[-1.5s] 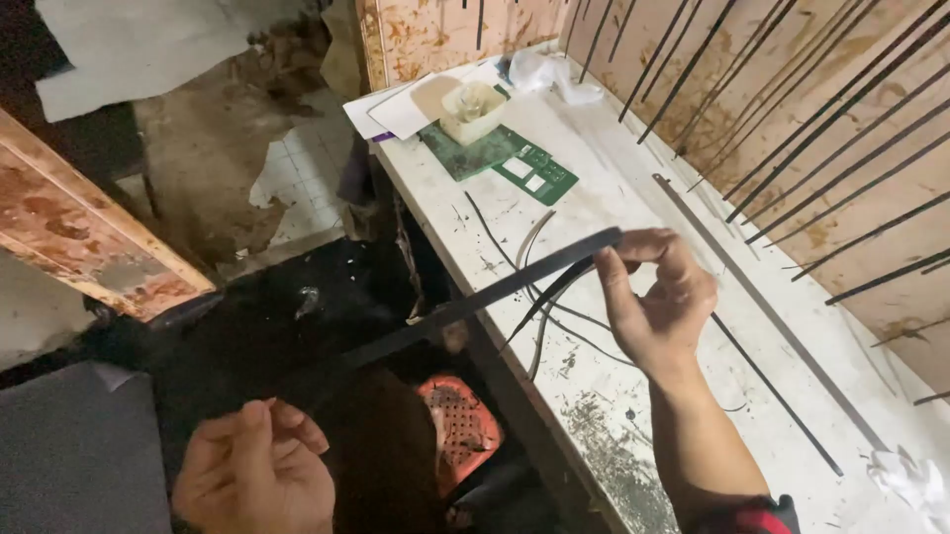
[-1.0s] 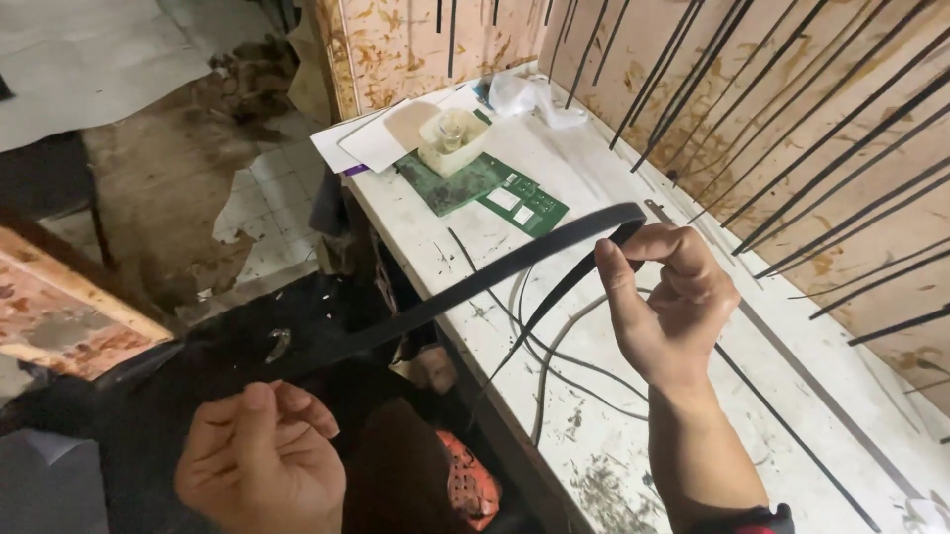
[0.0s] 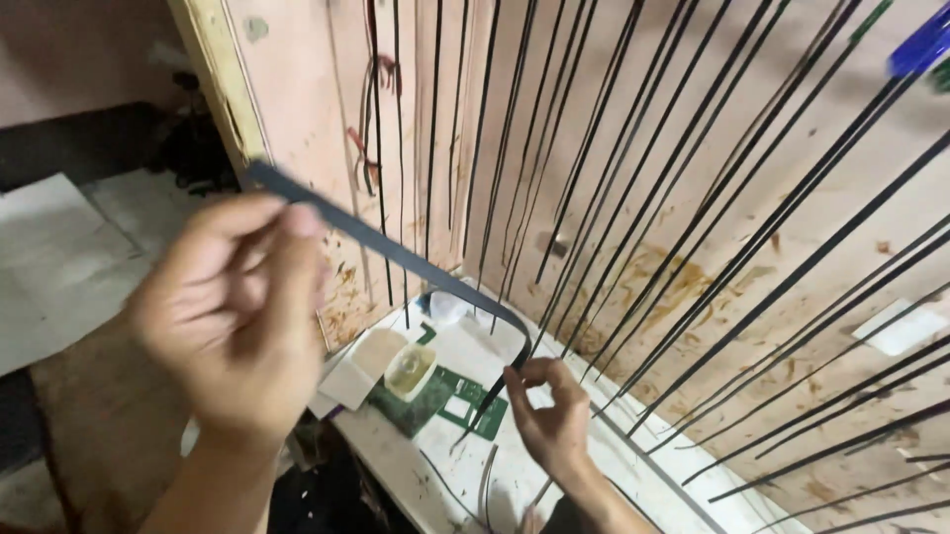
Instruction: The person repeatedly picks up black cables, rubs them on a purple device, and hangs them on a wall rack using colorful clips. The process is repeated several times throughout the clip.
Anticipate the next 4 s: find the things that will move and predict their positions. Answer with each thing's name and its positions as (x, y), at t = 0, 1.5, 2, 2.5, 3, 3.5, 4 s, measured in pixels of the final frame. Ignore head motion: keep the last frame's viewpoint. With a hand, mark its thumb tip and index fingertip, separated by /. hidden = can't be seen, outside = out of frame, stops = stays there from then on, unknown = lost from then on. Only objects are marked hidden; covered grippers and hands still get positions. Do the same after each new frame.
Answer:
flat black strap: (482, 301) (588, 195) (609, 179) (612, 173) (601, 169) (616, 155) (560, 159)
left hand: (312, 220)/(299, 214) (649, 69)/(644, 80) (674, 20)/(677, 27) outside/(690, 8) outside/(686, 8) (665, 17)/outside (584, 77)/(584, 53)
right hand: (511, 375)/(519, 380) outside outside outside outside outside outside

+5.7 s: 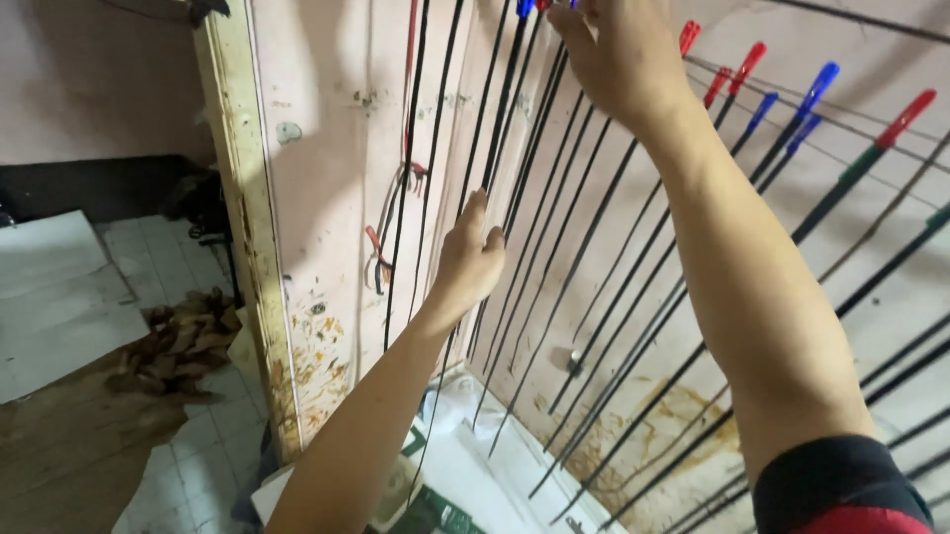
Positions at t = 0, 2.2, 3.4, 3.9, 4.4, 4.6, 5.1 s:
flat black strap: (497, 252) (436, 190) hidden hidden hidden hidden hidden
left hand: (497, 229)/(479, 191) (499, 430)/(506, 408) outside outside outside outside outside
right hand: (560, 28)/(573, 10) (500, 28)/(486, 15) outside outside outside outside outside

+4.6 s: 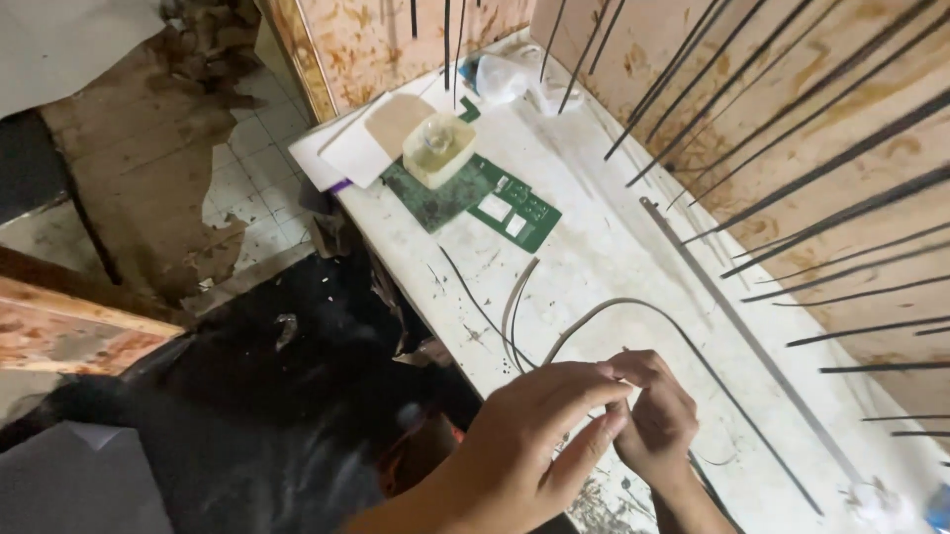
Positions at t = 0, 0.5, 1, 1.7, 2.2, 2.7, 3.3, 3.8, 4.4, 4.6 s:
flat black strap: (635, 411) (635, 411) (635, 411) (644, 416) outside outside outside outside outside outside
left hand: (614, 424)/(626, 397) outside outside outside outside outside outside outside outside outside
right hand: (607, 398)/(604, 377) (685, 468)/(682, 471) (688, 439)/(688, 430) (656, 426)/(655, 418) outside outside outside outside outside outside

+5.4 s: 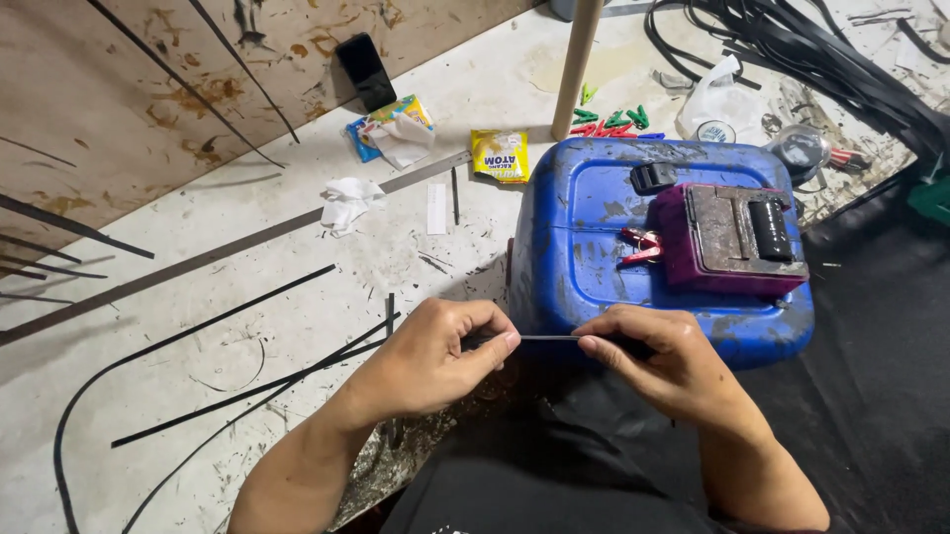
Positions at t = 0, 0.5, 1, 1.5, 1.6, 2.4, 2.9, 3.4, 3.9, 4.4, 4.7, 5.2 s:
flat black strap: (527, 338) (422, 316) (401, 313) (594, 284) (484, 250) (557, 233) (565, 239) (571, 232) (582, 223) (580, 226) (583, 227) (590, 230)
left hand: (506, 342)/(510, 356) (389, 322)/(394, 322) (373, 314)/(378, 320) (601, 297)/(606, 283) (611, 280)/(616, 267) (709, 234)/(711, 230) (704, 229)/(712, 222) (693, 228)/(697, 223) (728, 228)/(732, 224) (736, 232)/(738, 233) stops
right hand: (586, 339)/(575, 338) (648, 347)/(642, 335) (635, 344)/(633, 337) (715, 308)/(708, 293) (744, 287)/(736, 277) (792, 235)/(776, 226) (793, 230)/(777, 228) (771, 225)/(763, 225) (803, 233)/(809, 230) (807, 232)/(809, 232) (790, 225)/(788, 232) (796, 228)/(793, 229)

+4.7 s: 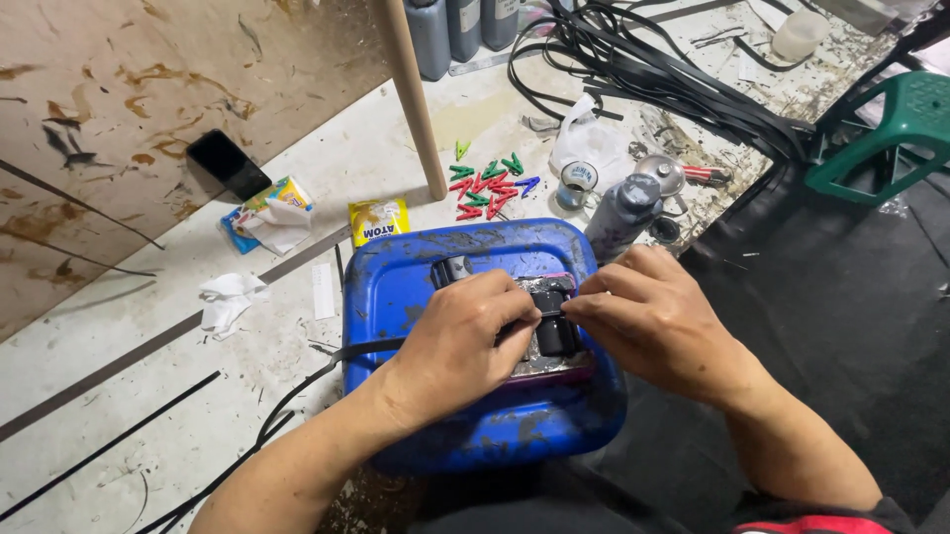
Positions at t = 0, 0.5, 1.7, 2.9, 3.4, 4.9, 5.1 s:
flat black strap: (368, 347) (370, 351) (379, 350) (550, 319) (568, 319) stops
right hand: (576, 309)/(575, 316) (579, 313)/(578, 313) (603, 316)/(602, 311) (609, 315)/(609, 315) (620, 318)/(619, 317) (594, 317)/(596, 317) (591, 318)/(599, 319)

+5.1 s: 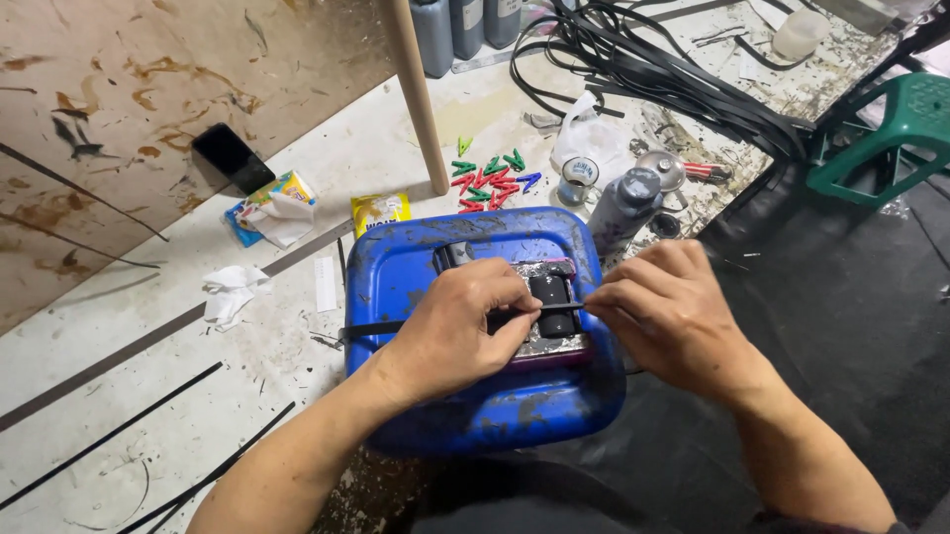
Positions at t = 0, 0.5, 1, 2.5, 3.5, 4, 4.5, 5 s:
flat black strap: (567, 307) (589, 304) (590, 307) (561, 309) (573, 312) (592, 310) stops
right hand: (588, 303)/(596, 304) (612, 304)/(616, 304) (606, 303)/(609, 305) (573, 306)/(582, 308) (591, 314)/(601, 312) (611, 315)/(617, 315) (613, 313)/(620, 311) (603, 315)/(612, 315)

